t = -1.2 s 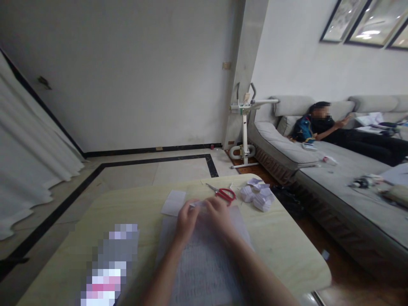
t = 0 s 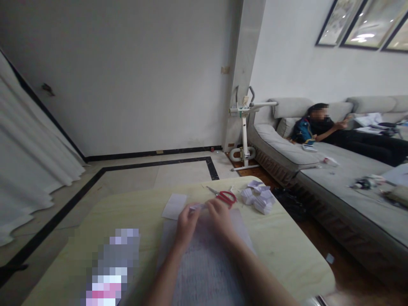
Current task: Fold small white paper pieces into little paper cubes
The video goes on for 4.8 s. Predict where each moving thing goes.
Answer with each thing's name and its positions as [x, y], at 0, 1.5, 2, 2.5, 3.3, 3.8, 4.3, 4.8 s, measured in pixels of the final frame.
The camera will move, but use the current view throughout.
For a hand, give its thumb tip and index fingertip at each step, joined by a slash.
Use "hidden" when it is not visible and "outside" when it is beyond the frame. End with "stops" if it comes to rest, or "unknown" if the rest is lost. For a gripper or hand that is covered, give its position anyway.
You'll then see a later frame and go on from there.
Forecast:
small folded white paper piece: [196, 208] [195, 207] [196, 206] [198, 208] [200, 210] [202, 208] [201, 209] [205, 208]

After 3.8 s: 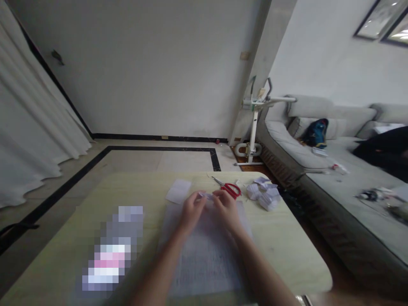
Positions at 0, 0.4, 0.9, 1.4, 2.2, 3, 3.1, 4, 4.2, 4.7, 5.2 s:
left hand: [205, 196]/[205, 193] [208, 198]/[208, 196] [208, 200]/[210, 193] [211, 201]/[212, 196] [212, 201]/[210, 196] [210, 202]/[210, 195] stops

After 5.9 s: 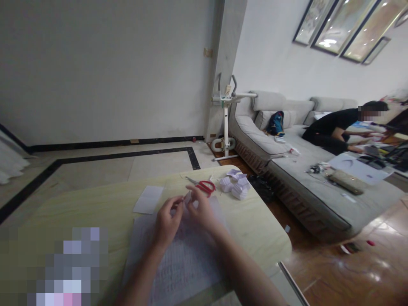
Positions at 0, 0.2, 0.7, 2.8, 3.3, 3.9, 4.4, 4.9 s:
small folded white paper piece: [187, 198] [207, 190] [245, 197] [240, 199] [241, 197] [205, 194] [187, 193] [192, 191]
partly assembled white paper cube: [238, 190] [238, 190] [238, 190] [233, 199] [234, 198] [193, 197] [168, 201] [170, 203]
right hand: [192, 204]/[187, 187] [209, 195]/[208, 177] [242, 198]/[240, 191] [235, 202]/[235, 202] [237, 200]/[236, 203] [204, 195]/[199, 202] [186, 194]/[180, 196] [190, 195]/[190, 201]

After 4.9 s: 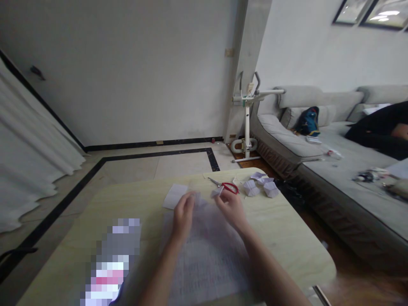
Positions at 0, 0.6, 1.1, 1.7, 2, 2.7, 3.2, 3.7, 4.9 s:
small folded white paper piece: [217, 192] [209, 202] [211, 198] [209, 200] [209, 200] hidden hidden hidden hidden
right hand: [215, 196]/[215, 201] [213, 203]/[210, 203] [215, 199]/[214, 196] [213, 199]/[213, 199] [213, 201]/[212, 200] [214, 204]/[211, 203] [213, 205]/[209, 203] [210, 203]/[208, 200] [215, 206]/[208, 197]

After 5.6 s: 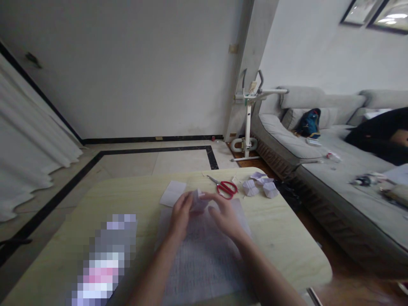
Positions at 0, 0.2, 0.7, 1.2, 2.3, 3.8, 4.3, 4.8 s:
right hand: [213, 211]/[202, 199] [211, 212]/[201, 198] [207, 219]/[197, 197] [208, 203]/[204, 198] [212, 197]/[214, 202] [208, 203]/[207, 204] [207, 203]/[207, 206] [208, 205]/[207, 208]

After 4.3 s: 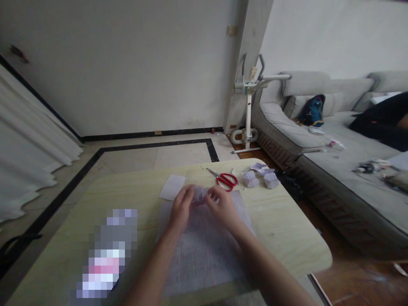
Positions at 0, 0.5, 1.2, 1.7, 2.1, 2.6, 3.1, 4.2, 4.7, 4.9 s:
left hand: [194, 190]/[198, 188] [195, 190]/[199, 188] [201, 193]/[203, 189] [195, 190]/[197, 184] [198, 193]/[202, 185] [199, 192]/[202, 185] [198, 193]/[200, 185] [200, 196]/[198, 182] [198, 193]/[190, 181] [194, 190]/[194, 183]
right hand: [207, 196]/[207, 199] [207, 197]/[207, 201] [206, 198]/[207, 201] [208, 194]/[205, 191] [205, 199]/[201, 192] [203, 202]/[199, 195] [204, 204]/[199, 194] [207, 201]/[203, 192] [202, 201]/[203, 185] [204, 198]/[205, 184]

